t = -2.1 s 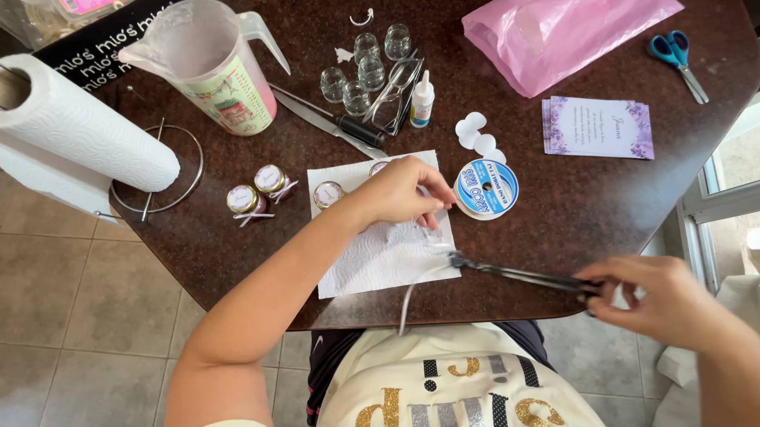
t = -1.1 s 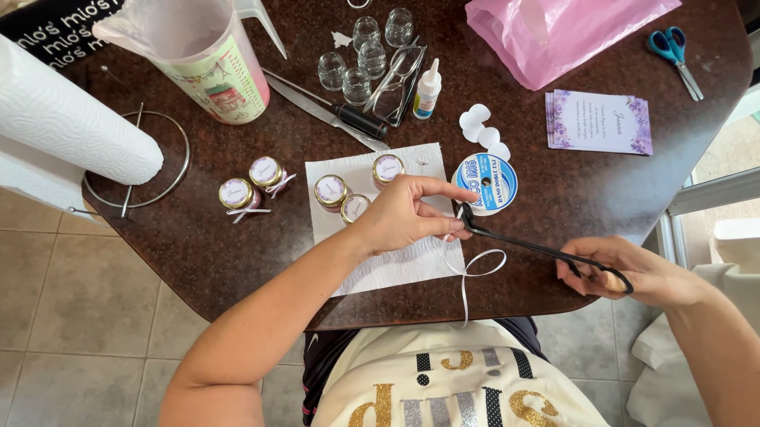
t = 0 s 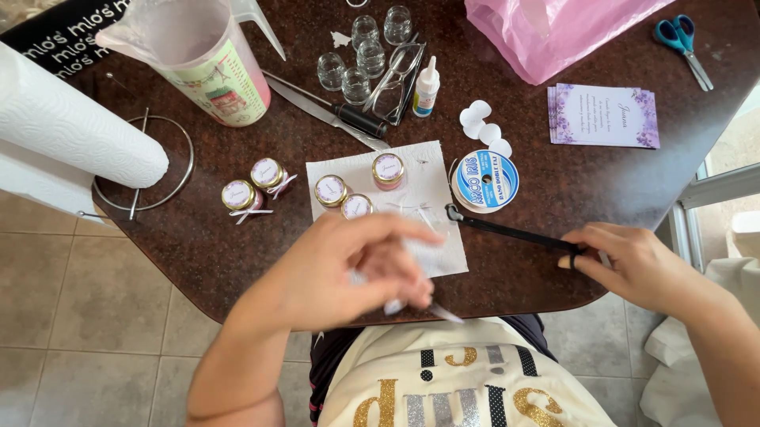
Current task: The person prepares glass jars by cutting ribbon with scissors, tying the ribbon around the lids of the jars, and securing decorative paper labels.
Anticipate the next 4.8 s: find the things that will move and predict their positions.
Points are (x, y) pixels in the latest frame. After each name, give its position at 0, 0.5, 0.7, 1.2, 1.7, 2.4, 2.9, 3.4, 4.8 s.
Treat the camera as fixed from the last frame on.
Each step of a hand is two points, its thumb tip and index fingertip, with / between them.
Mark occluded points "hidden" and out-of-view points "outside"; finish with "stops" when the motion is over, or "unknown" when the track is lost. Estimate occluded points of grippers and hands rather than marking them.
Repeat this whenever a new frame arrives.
black wick trimmer scissors: (522, 235) (504, 219) (527, 285) stops
thin white ribbon piece: (435, 308) (358, 365) (362, 397) (330, 286) (375, 297) (230, 341) stops
small glass jar with pink candle: (357, 210) (357, 210) (357, 210) (357, 210) (357, 214) (360, 264) (358, 264) (364, 273) (401, 315)
gold jar lid with label: (357, 208) (357, 208) (357, 208) (357, 208) (356, 208) (364, 259) (354, 261) (362, 269) (430, 274)
left hand: (423, 291)/(444, 250) (358, 365)/(341, 343) (394, 349)/(374, 323) (250, 257)/(240, 257) (338, 247)/(328, 240) (405, 262)/(394, 233) (408, 266)/(382, 260) (412, 281)/(384, 273) (429, 325)/(417, 303)
right hand: (574, 264)/(565, 244) (564, 246)/(549, 209) (454, 327)/(436, 274) (478, 256)/(481, 257) (353, 229)/(370, 202) (344, 286)/(355, 249) (374, 297)/(312, 259) (389, 285)/(322, 272) (464, 297)/(412, 287)

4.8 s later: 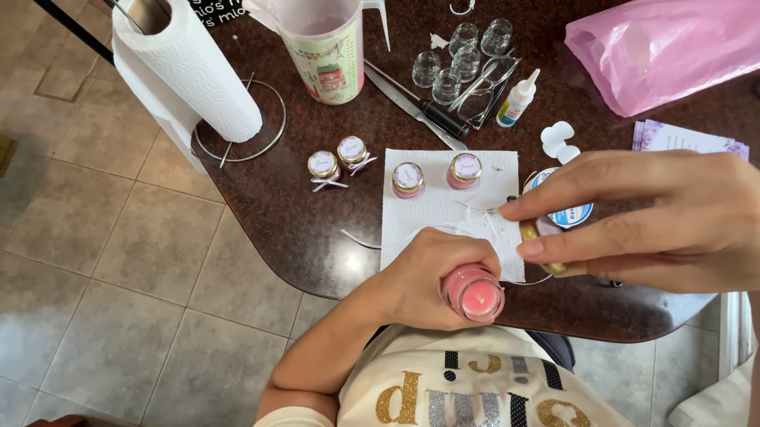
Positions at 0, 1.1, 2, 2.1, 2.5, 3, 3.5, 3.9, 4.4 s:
thin white ribbon piece: (368, 244) (368, 244) (368, 244) (368, 244) (368, 244) (440, 219) (477, 225) (498, 228) (498, 268)
small glass jar with pink candle: (473, 293) (474, 294) (476, 283) (468, 282) (465, 269) (452, 252) (461, 249) stops
gold jar lid with label: (544, 243) (491, 305) (498, 291) (489, 292) (467, 265) (453, 248) (463, 245) stops
left hand: (498, 309)/(491, 285) (497, 328)/(537, 290) (484, 314)/(506, 289) (494, 313)/(505, 295) (507, 307)/(511, 280) (417, 226)/(419, 218) (447, 220)/(445, 224) (433, 221)/(431, 225) (431, 266)/(432, 264)
right hand: (571, 271)/(526, 250) (479, 333)/(458, 268) (484, 318)/(473, 272) (476, 308)/(474, 273) (470, 280)/(473, 257) (427, 267)/(460, 238) (479, 245)/(481, 236) (526, 251)/(530, 255) (495, 303)/(494, 303)

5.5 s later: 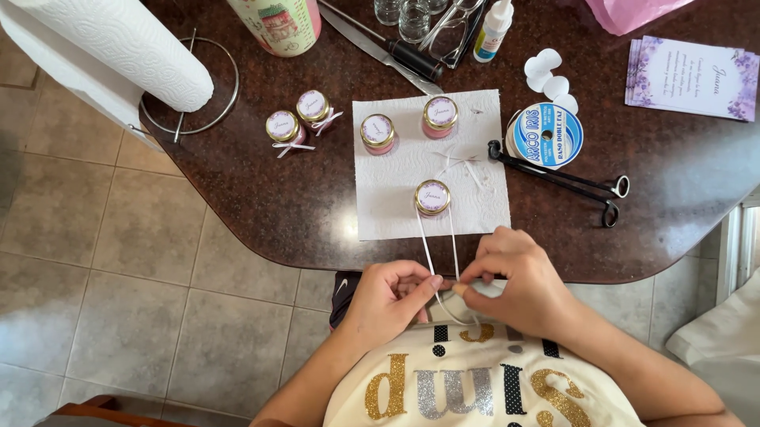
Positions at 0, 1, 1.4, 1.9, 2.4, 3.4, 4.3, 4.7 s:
thin white ribbon piece: (439, 243) (424, 248) (436, 253) (439, 243) (430, 251) (440, 235) stops
left hand: (438, 284)/(438, 292) (454, 301)/(455, 294) (436, 276)/(442, 266) (437, 248)/(444, 218) (430, 267)/(418, 255) (410, 239)/(410, 244) (415, 242)/(413, 222) (430, 237)/(409, 200)
right hand: (461, 288)/(463, 282) (436, 263)/(436, 260) (451, 252)/(448, 253) (447, 247)/(446, 246) (458, 249)/(449, 243) (475, 236)/(473, 234) (455, 237)/(453, 223) (447, 244)/(447, 200)

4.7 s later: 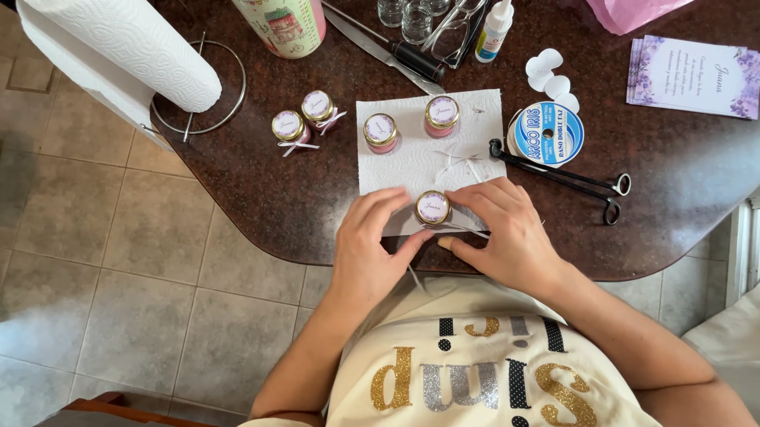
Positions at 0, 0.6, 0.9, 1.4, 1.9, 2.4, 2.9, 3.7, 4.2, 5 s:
thin white ribbon piece: (439, 229) (436, 227) (435, 225) (442, 223) (433, 227) (442, 226) (443, 223) (459, 200) (450, 199) (436, 217)
small glass jar with pink candle: (432, 210) (433, 208) (434, 207) (436, 206) (434, 207) (435, 207) (434, 207) (449, 191) (443, 187) (437, 201)
gold jar lid with label: (432, 206) (433, 205) (434, 204) (436, 203) (434, 203) (434, 203) (434, 203) (454, 175) (446, 173) (435, 184)
left hand: (432, 232)/(411, 196) (441, 228)/(404, 170) (443, 226)/(405, 173) (443, 230)/(426, 232) (444, 229)/(410, 185) (443, 227)/(415, 176) (445, 227)/(414, 177) (462, 208)/(426, 182) (449, 204)/(428, 189) (420, 214)/(406, 188)
right hand: (449, 240)/(449, 197) (453, 242)/(446, 203) (454, 247)/(448, 211) (468, 224)/(461, 220) (451, 216)/(448, 186) (463, 224)/(456, 227) (467, 225)/(455, 212) (483, 229)/(479, 189) (476, 230)/(473, 191) (466, 265)/(469, 207)

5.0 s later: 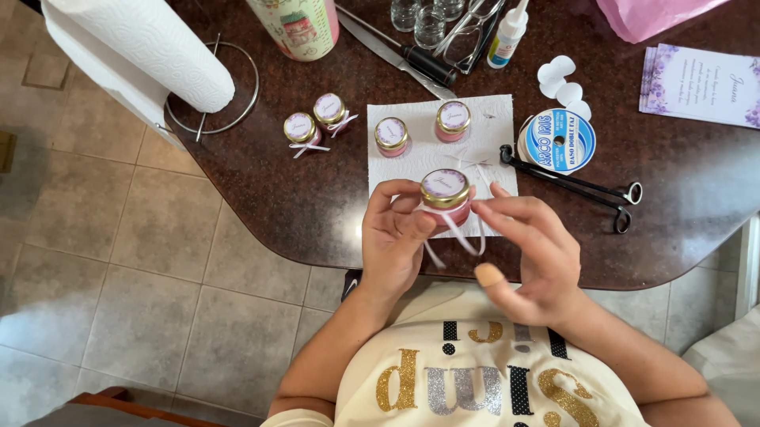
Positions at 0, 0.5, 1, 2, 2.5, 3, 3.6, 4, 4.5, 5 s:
thin white ribbon piece: (446, 218) (465, 232) (448, 222) (437, 226) (440, 227) (441, 225) (447, 237) (441, 211) (444, 219) (427, 200)
small glass jar with pink candle: (446, 203) (453, 216) (438, 207) (435, 207) (437, 212) (439, 211) (446, 210) (436, 206) (436, 231) (434, 225)
gold jar lid with label: (445, 186) (455, 203) (438, 201) (435, 202) (437, 208) (440, 205) (448, 208) (449, 221) (449, 239) (442, 233)
left hand: (430, 215)/(416, 190) (457, 247)/(416, 184) (440, 222)/(421, 173) (428, 234)/(424, 238) (420, 226)/(416, 233) (420, 227)/(420, 240) (417, 196)/(421, 216) (443, 230)/(440, 234) (427, 220)/(423, 211) (420, 204)/(422, 185)
right hand: (476, 267)/(481, 209) (493, 278)/(484, 210) (478, 238)/(452, 208) (455, 231)/(450, 230) (463, 220)/(462, 224) (471, 215)/(471, 220) (464, 252)/(458, 256) (455, 220)/(449, 231) (449, 220)/(450, 223) (430, 198)/(442, 198)

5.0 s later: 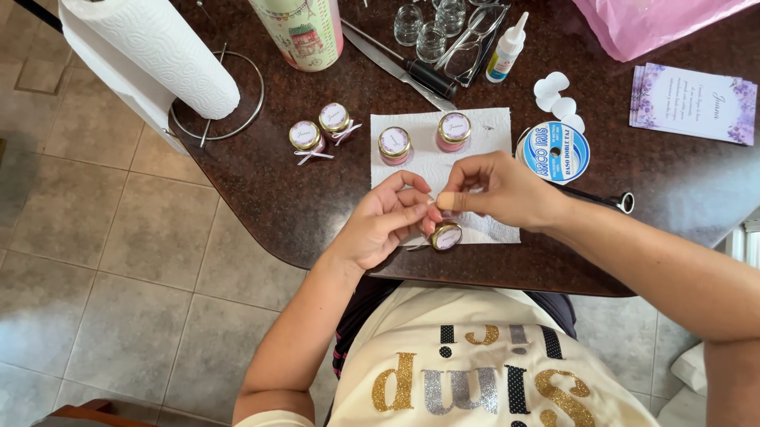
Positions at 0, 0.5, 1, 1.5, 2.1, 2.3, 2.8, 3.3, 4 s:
thin white ribbon piece: (431, 205) (425, 204) (427, 196) (431, 208) (439, 206) (423, 223) (445, 253) (470, 247) (459, 233)
small glass jar with pink candle: (438, 229) (437, 227) (438, 225) (439, 226) (438, 227) (438, 227) (452, 227) (456, 224) (458, 216)
gold jar lid with label: (446, 237) (444, 234) (439, 228) (439, 228) (439, 224) (439, 224) (451, 225) (456, 220) (458, 211)
left hand: (425, 208)/(426, 191) (421, 201)/(411, 191) (416, 200)/(404, 188) (424, 202)/(423, 206) (403, 226)/(396, 235) (433, 263)/(429, 266) (435, 235)/(429, 221) (442, 229)/(432, 236) (449, 233)/(442, 233)
right hand: (434, 203)/(446, 203) (433, 206)/(443, 203) (439, 205)/(446, 200) (447, 208)/(451, 205) (487, 186)/(492, 193) (424, 180)/(435, 181) (448, 246)/(457, 207) (467, 234)/(450, 216) (478, 236)/(477, 228)

